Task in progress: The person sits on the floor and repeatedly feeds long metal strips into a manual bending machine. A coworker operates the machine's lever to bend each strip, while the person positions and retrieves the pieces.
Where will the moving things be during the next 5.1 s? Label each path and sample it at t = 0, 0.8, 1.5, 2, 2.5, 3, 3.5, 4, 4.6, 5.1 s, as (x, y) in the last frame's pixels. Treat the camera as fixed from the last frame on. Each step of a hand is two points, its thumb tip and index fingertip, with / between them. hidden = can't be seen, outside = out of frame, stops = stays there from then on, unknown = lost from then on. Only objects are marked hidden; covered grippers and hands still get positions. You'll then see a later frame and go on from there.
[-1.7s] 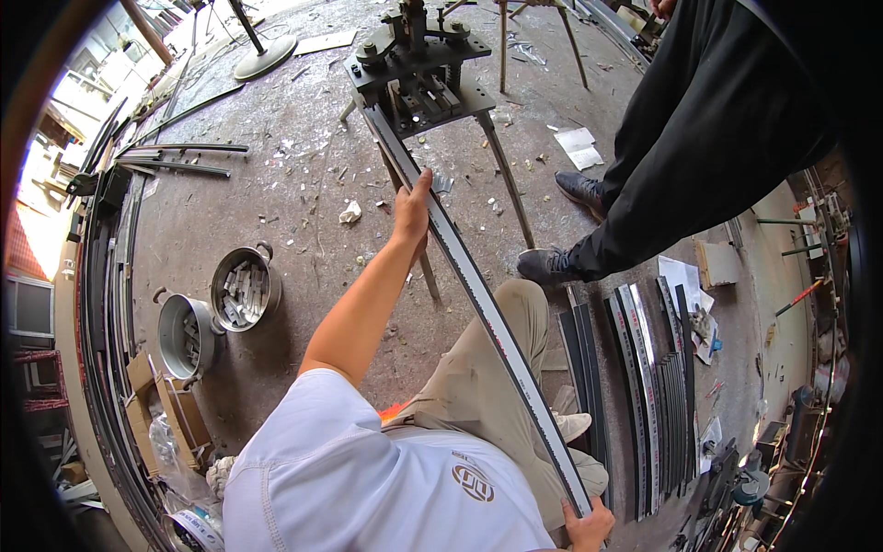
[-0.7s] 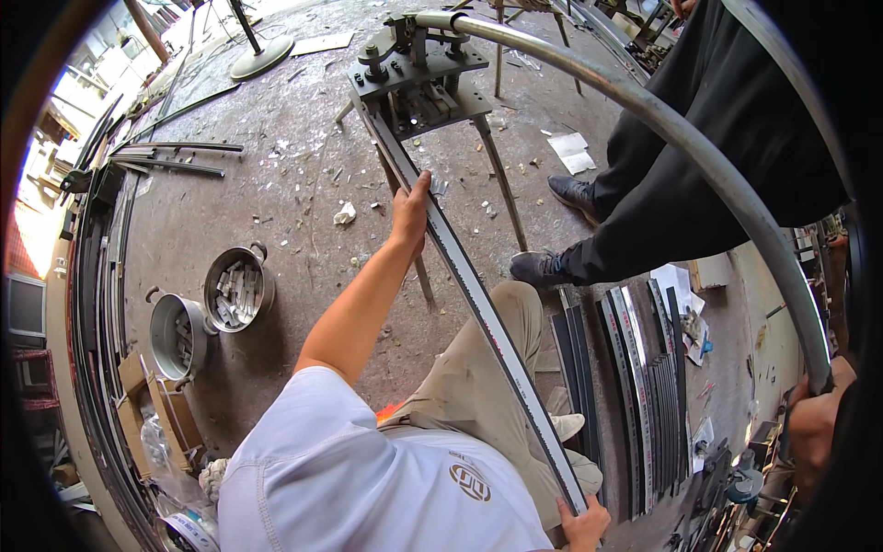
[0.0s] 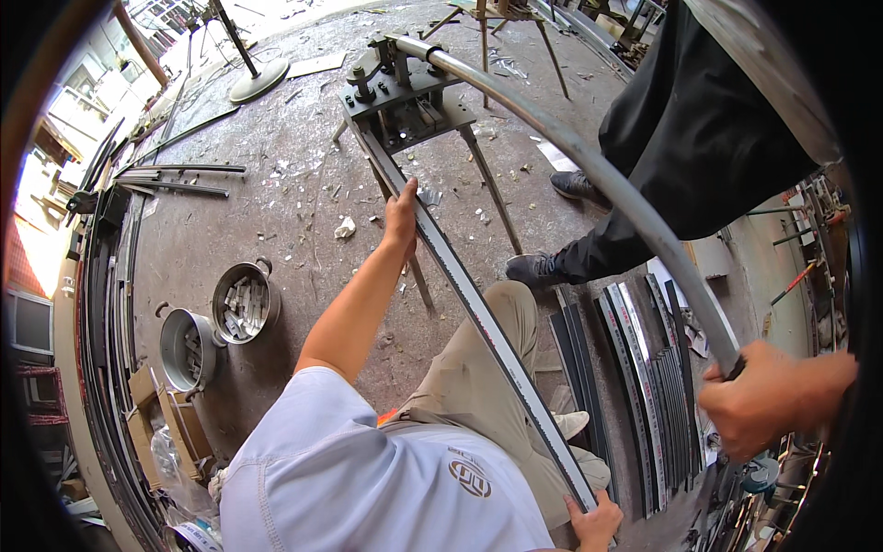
long dark metal strip with white film: (483, 315) (499, 344) (617, 454) (618, 429) (613, 422) (604, 421) (603, 415) (603, 415) hidden hidden
long dark metal strip with printed film: (639, 391) (639, 391) (639, 391) (639, 391) (639, 391) (639, 391) (629, 394) (617, 365) (583, 355) (554, 307)
left hand: (410, 179)/(415, 195) (413, 172)/(422, 185) (586, 375)/(573, 374) (477, 356)/(477, 315) (482, 347)/(481, 297) (487, 339)/(485, 289) (488, 340)/(485, 290) (514, 345)/(511, 296) (587, 313)/(582, 319) (524, 221)/(529, 235)
right hand: (565, 500)/(592, 498) (561, 505)/(585, 498) (621, 492)/(634, 477) (627, 461)/(635, 447) (614, 451)/(620, 435) (611, 424)/(615, 422) (632, 414)/(645, 403) (631, 425)/(647, 412) (607, 459)/(632, 431) (614, 484)/(625, 483)

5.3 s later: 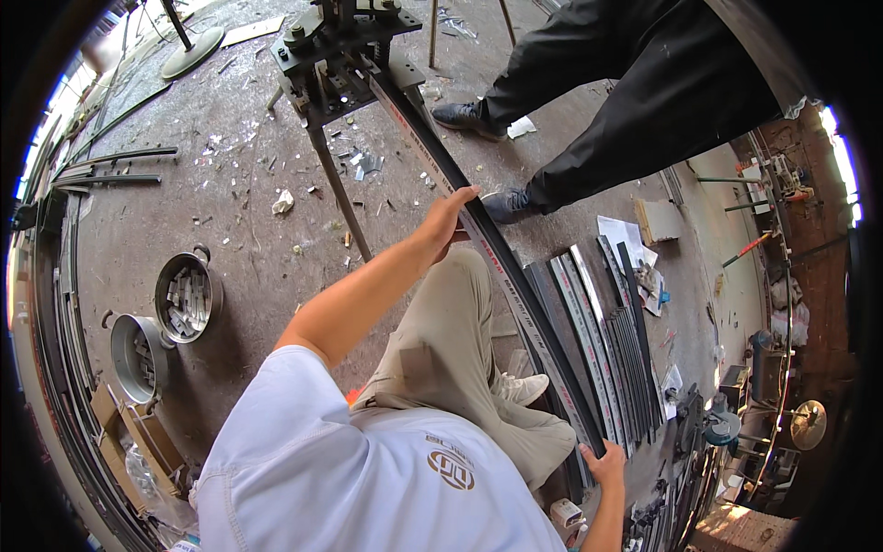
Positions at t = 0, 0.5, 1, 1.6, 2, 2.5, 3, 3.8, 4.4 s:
long dark metal strip with printed film: (508, 275) (505, 263) (508, 262) (492, 254) (491, 255) (490, 255) (488, 253) (492, 240) (498, 243)
left hand: (475, 189)/(481, 205) (463, 173)/(472, 188) (488, 294)/(478, 264) (492, 290)/(478, 260) (495, 291)/(482, 262) (494, 290)/(481, 263) (494, 290)/(481, 261) (493, 289)/(485, 263) (479, 261)/(476, 254)
right hand: (582, 448)/(592, 447) (578, 436)/(594, 433) (590, 426)/(605, 429) (570, 406)/(589, 410) (565, 407)/(587, 406) (565, 405)/(586, 410) (565, 404)/(585, 412) (574, 407)/(592, 408) (576, 407)/(596, 405)

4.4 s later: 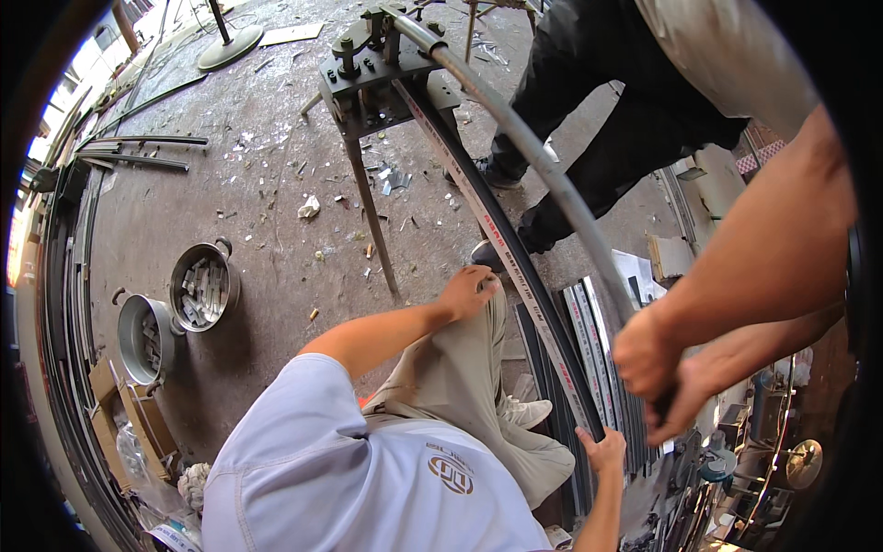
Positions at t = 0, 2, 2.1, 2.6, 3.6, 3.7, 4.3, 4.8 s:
long dark metal strip with printed film: (515, 268) (493, 281) (493, 281) (493, 281) (493, 280) (493, 280) (497, 284) (505, 290)
left hand: (495, 284)/(493, 276) (420, 144)/(420, 161) (424, 145)/(422, 160) (423, 144)/(420, 159) (426, 142)/(419, 161) (426, 142)/(420, 161) (423, 142)/(420, 162) (469, 159)/(458, 168)
right hand: (577, 432)/(596, 431) (567, 455)/(587, 457) (566, 456)/(587, 459) (566, 456)/(584, 457) (567, 453)/(587, 457) (567, 453)/(587, 457) (568, 456)/(591, 461) (555, 469)/(574, 465)

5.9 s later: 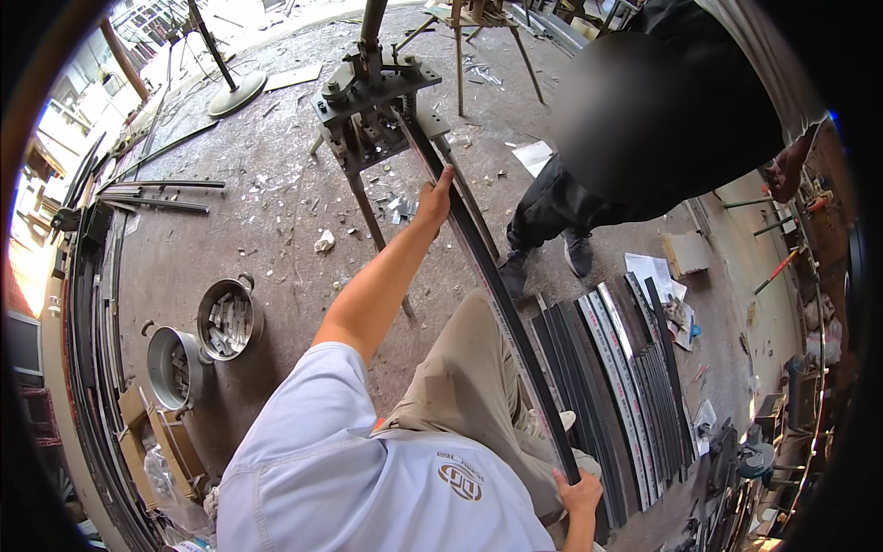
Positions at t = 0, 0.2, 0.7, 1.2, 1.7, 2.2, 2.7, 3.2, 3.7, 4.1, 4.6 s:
long dark metal strip with printed film: (502, 301) (505, 303) (547, 315) (813, 420) (682, 461) (578, 391) (558, 361) (552, 352) (540, 325) (533, 315) (527, 301)
left hand: (447, 168)/(441, 188) (450, 168)/(443, 186) (526, 242)/(526, 257) (585, 410)/(577, 405) (582, 423)/(573, 420) (592, 408)/(602, 391) (566, 342)/(560, 352) (544, 305)/(539, 322) (530, 254)/(524, 272) (519, 247)/(513, 264) (507, 237)/(498, 256)
right hand: (555, 474)/(572, 479) (556, 477)/(575, 482) (591, 466)/(609, 460) (731, 477)/(739, 482) (719, 500)/(717, 486) (650, 459)/(631, 431) (596, 478)/(614, 474) (583, 502)/(596, 502) (581, 485)/(596, 485) (587, 477)/(600, 475) (594, 462)/(608, 460)

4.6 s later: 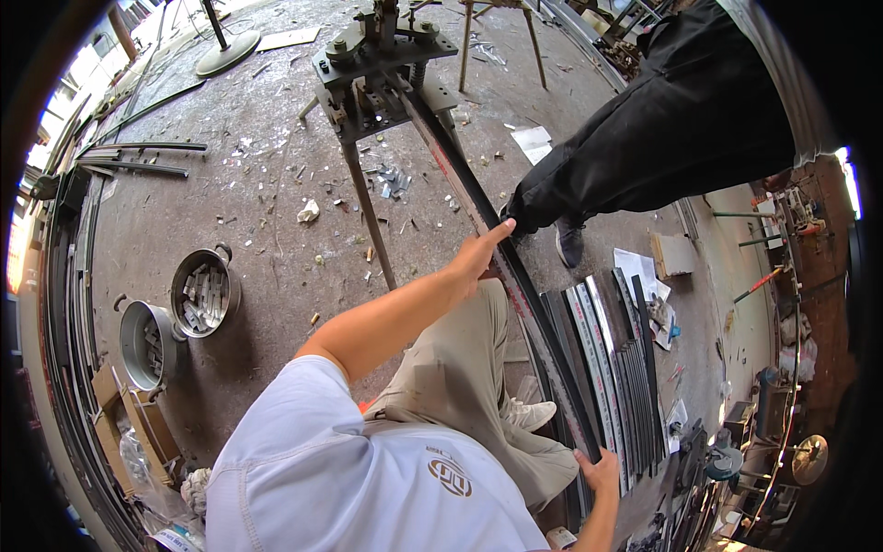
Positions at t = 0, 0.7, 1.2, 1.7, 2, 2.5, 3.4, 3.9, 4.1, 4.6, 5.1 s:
long dark metal strip with printed film: (520, 290) (522, 282) (531, 289) (518, 289) (507, 285) (506, 286) (555, 383) (551, 376) (549, 368) (524, 301) (515, 272)
left hand: (507, 224)/(493, 240) (499, 221)/(502, 230) (490, 216)/(493, 230) (505, 310)/(499, 281) (501, 309)/(493, 289) (501, 311)/(492, 289) (475, 285)/(478, 269) (480, 291)/(481, 274) (484, 298)/(487, 278) (500, 305)/(495, 288) (499, 284)/(497, 276)
right hand: (576, 454)/(588, 452) (574, 440)/(594, 441) (593, 438)/(611, 444) (589, 432)/(607, 438) (571, 420)/(590, 426) (568, 421)/(588, 428) (556, 413)/(568, 430) (555, 413)/(571, 424) (559, 416)/(573, 428) (566, 417)/(587, 419) (571, 420)/(598, 418)

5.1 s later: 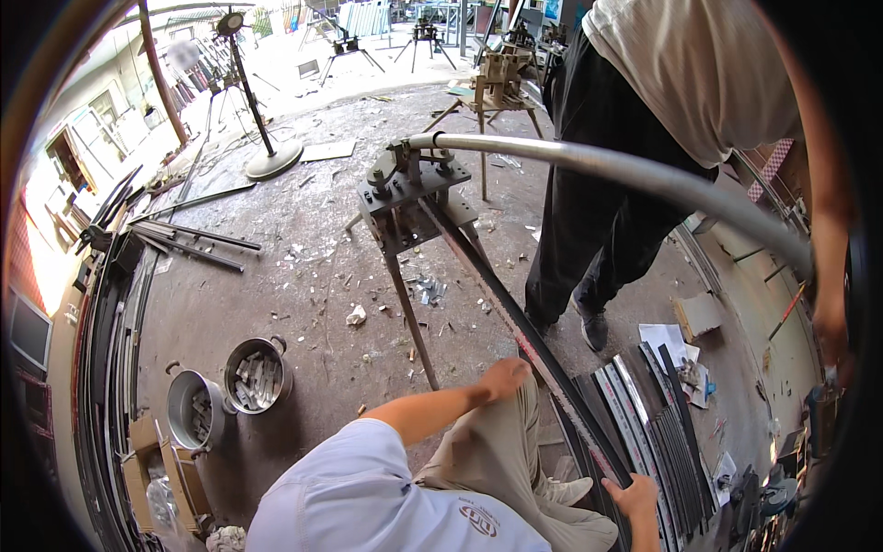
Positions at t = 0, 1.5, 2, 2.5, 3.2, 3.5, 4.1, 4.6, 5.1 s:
long dark metal strip with printed film: (541, 359) (549, 377) (591, 373) (530, 390) (528, 384) (506, 394) (476, 403) (475, 395) (474, 393)
left hand: (528, 372)/(526, 365) (494, 282)/(496, 294) (526, 277)/(536, 297) (489, 271)/(484, 282) (495, 293)/(492, 302) (468, 309)/(466, 320) (434, 312)/(440, 329) (424, 291)/(432, 306) (423, 291)/(431, 307)
right hand: (602, 485)/(631, 481) (617, 520)/(636, 514) (674, 545)/(691, 538) (577, 542)/(591, 546) (580, 549)/(595, 546) outside outside outside (555, 550)/outside

